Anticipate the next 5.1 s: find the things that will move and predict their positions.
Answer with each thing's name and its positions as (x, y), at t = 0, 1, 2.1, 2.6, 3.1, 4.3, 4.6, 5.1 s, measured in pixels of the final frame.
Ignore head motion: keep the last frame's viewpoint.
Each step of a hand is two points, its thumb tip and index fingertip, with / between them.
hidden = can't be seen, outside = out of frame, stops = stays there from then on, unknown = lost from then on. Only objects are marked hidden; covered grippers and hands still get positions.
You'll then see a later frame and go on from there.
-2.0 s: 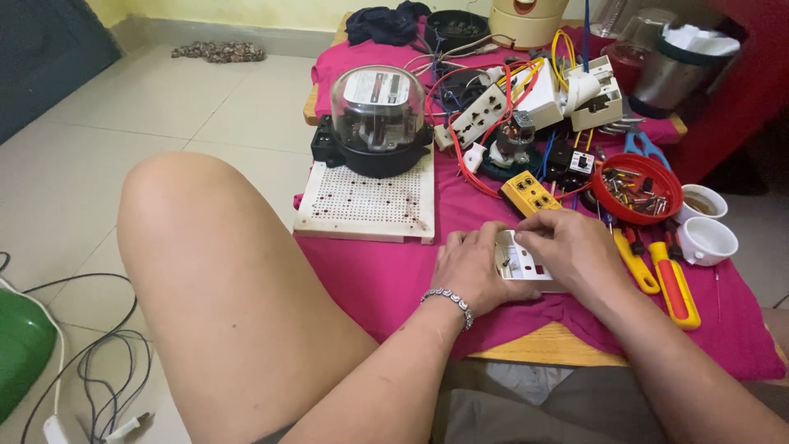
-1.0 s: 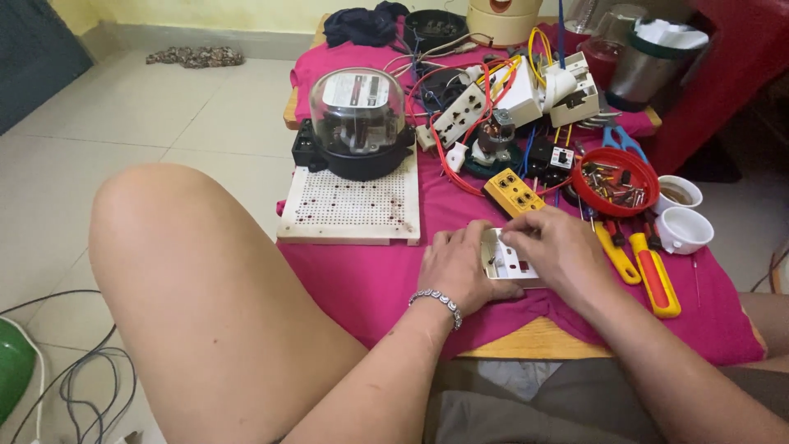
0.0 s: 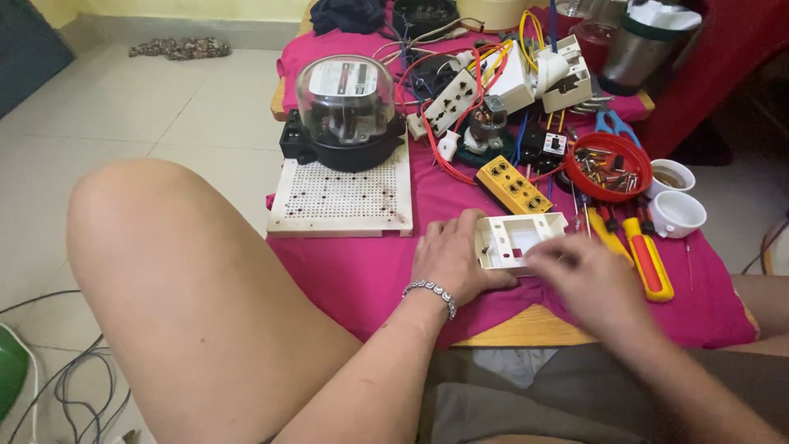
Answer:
right hand: (534, 267)/(537, 262) (542, 207)/(546, 206) (525, 209)/(528, 211) (516, 211)/(518, 212) (557, 259)/(560, 260) (546, 269)/(548, 263) (513, 270)/(514, 265) (510, 250)/(513, 248)

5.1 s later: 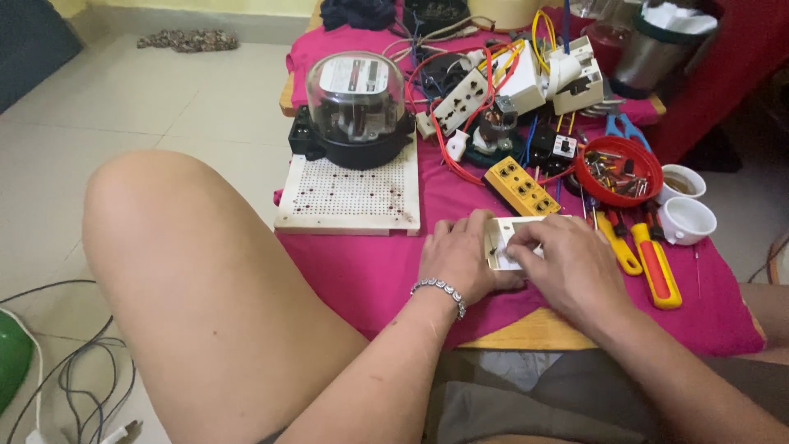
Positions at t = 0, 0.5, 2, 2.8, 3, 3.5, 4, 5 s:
white plastic switch box: (518, 243) (522, 239) (515, 247) (510, 248) (512, 248) (515, 247) (522, 252) (533, 249)
left hand: (515, 278)/(489, 223) (515, 277)/(489, 224) (518, 289)/(492, 208) (525, 285)/(492, 215) (526, 286)/(492, 214) (526, 286)/(495, 217) (525, 287)/(503, 221) (530, 278)/(505, 217)
right hand: (515, 253)/(518, 251) (515, 257)/(518, 257) (516, 241)/(523, 239) (512, 237)/(520, 234) (513, 238)/(521, 238) (516, 240)/(520, 236) (517, 239)/(517, 233) (541, 230)/(545, 226)

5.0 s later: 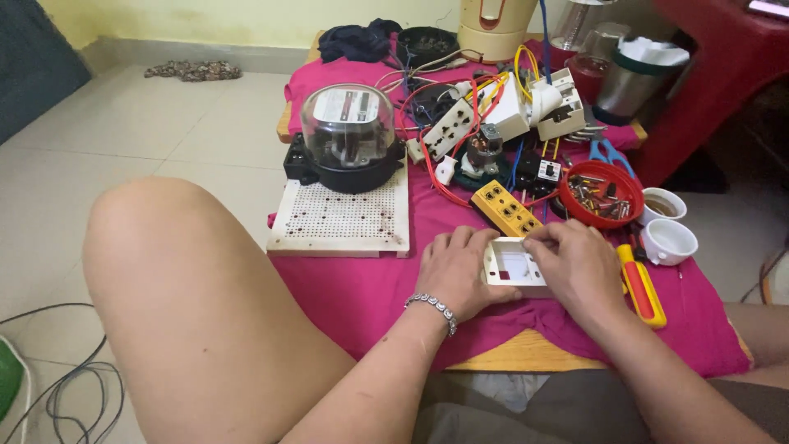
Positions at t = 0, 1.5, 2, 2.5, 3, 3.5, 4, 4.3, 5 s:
white plastic switch box: (520, 265) (515, 257) (500, 250) (491, 237) (497, 234) (501, 240) (503, 242) (505, 245) (513, 236)
small grey scrubbing scrap: hidden (543, 247) (520, 249) hidden hidden hidden hidden hidden hidden
left hand: (518, 294)/(494, 234) (522, 292)/(511, 197) (508, 280)/(505, 182) (512, 259)/(484, 185) (499, 246)/(493, 184) (498, 253)/(506, 193) (501, 258)/(510, 197) (501, 259)/(514, 201) (504, 274)/(487, 230)
right hand: (529, 247)/(532, 243) (549, 251)/(551, 243) (525, 255)/(527, 250) (523, 268)/(513, 260) (525, 287)/(502, 271) (531, 297)/(514, 273) (527, 304)/(510, 278) (531, 305)/(514, 277) (512, 304)/(503, 296)

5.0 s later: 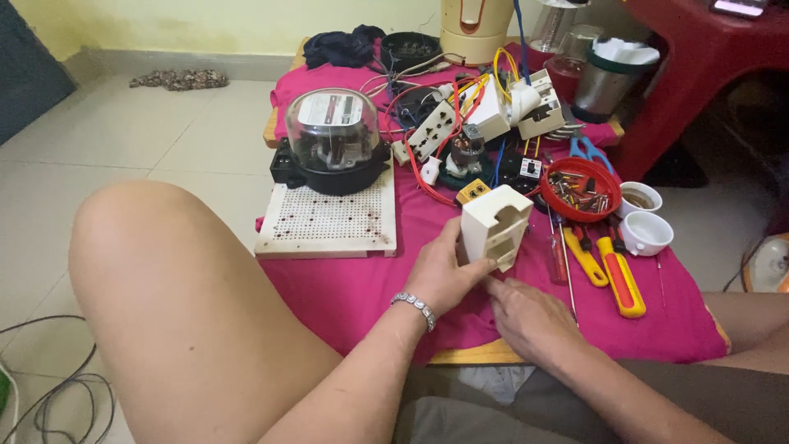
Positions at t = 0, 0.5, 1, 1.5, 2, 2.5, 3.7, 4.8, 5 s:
left hand: (487, 268)/(470, 226) (485, 262)/(465, 212) (470, 255)/(461, 211) (473, 254)/(465, 209) (483, 254)/(463, 211) stops
right hand: (497, 298)/(490, 291) (497, 306)/(477, 284) (498, 312)/(480, 277) (516, 293)/(510, 270) (519, 293)/(502, 272) (504, 300)/(496, 277) (487, 303)/(476, 279) (500, 305)/(493, 275) (490, 308)/(479, 281)

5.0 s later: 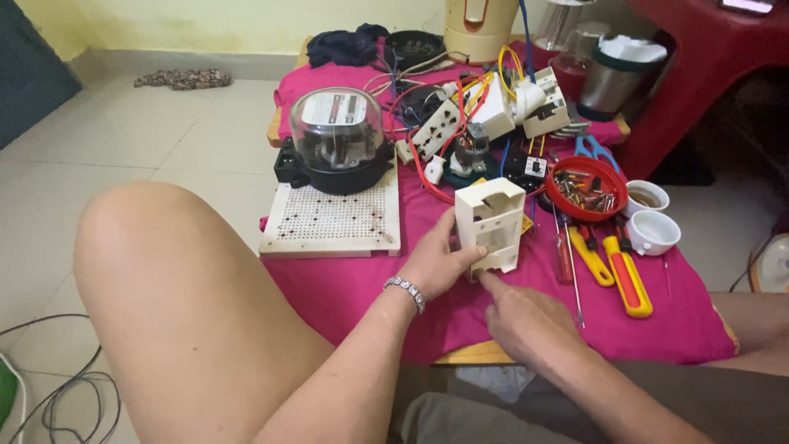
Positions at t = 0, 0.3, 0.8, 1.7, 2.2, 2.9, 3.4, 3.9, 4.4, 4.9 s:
small grey scrubbing scrap: hidden hidden hidden hidden hidden hidden (506, 265) (506, 267) (491, 272) (476, 277)
right hand: (494, 309)/(484, 281) (505, 297)/(498, 271) (491, 302)/(479, 275) (505, 303)/(487, 277) (499, 313)/(485, 280) (517, 301)/(512, 266) (528, 304)/(520, 259) (523, 304)/(511, 269) (511, 299)/(505, 279) (482, 307)/(476, 280)

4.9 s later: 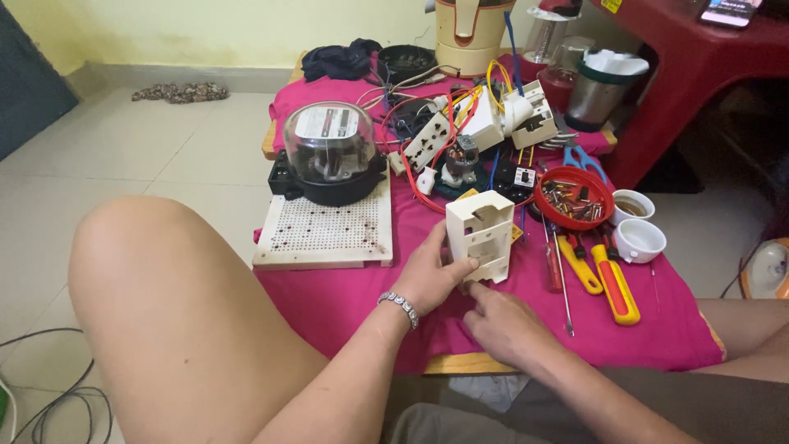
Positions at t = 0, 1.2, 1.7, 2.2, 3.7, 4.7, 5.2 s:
white plastic switch box: (480, 241) (478, 238) (467, 218) (457, 229) (482, 268) (476, 270) (486, 277)
small grey scrubbing scrap: (466, 286) (467, 287) (485, 265) (510, 235) hidden hidden hidden
left hand: (467, 268)/(457, 222) (477, 266)/(458, 221) (467, 231)/(444, 209) (431, 219)/(447, 229) (467, 236)/(474, 263) (512, 274)/(479, 204) (521, 283)/(492, 222)
right hand: (472, 316)/(466, 289) (479, 313)/(466, 292) (492, 278)/(491, 270) (520, 239)/(516, 222) (511, 219)/(508, 214) (491, 225)/(490, 216) (503, 219)/(502, 217)

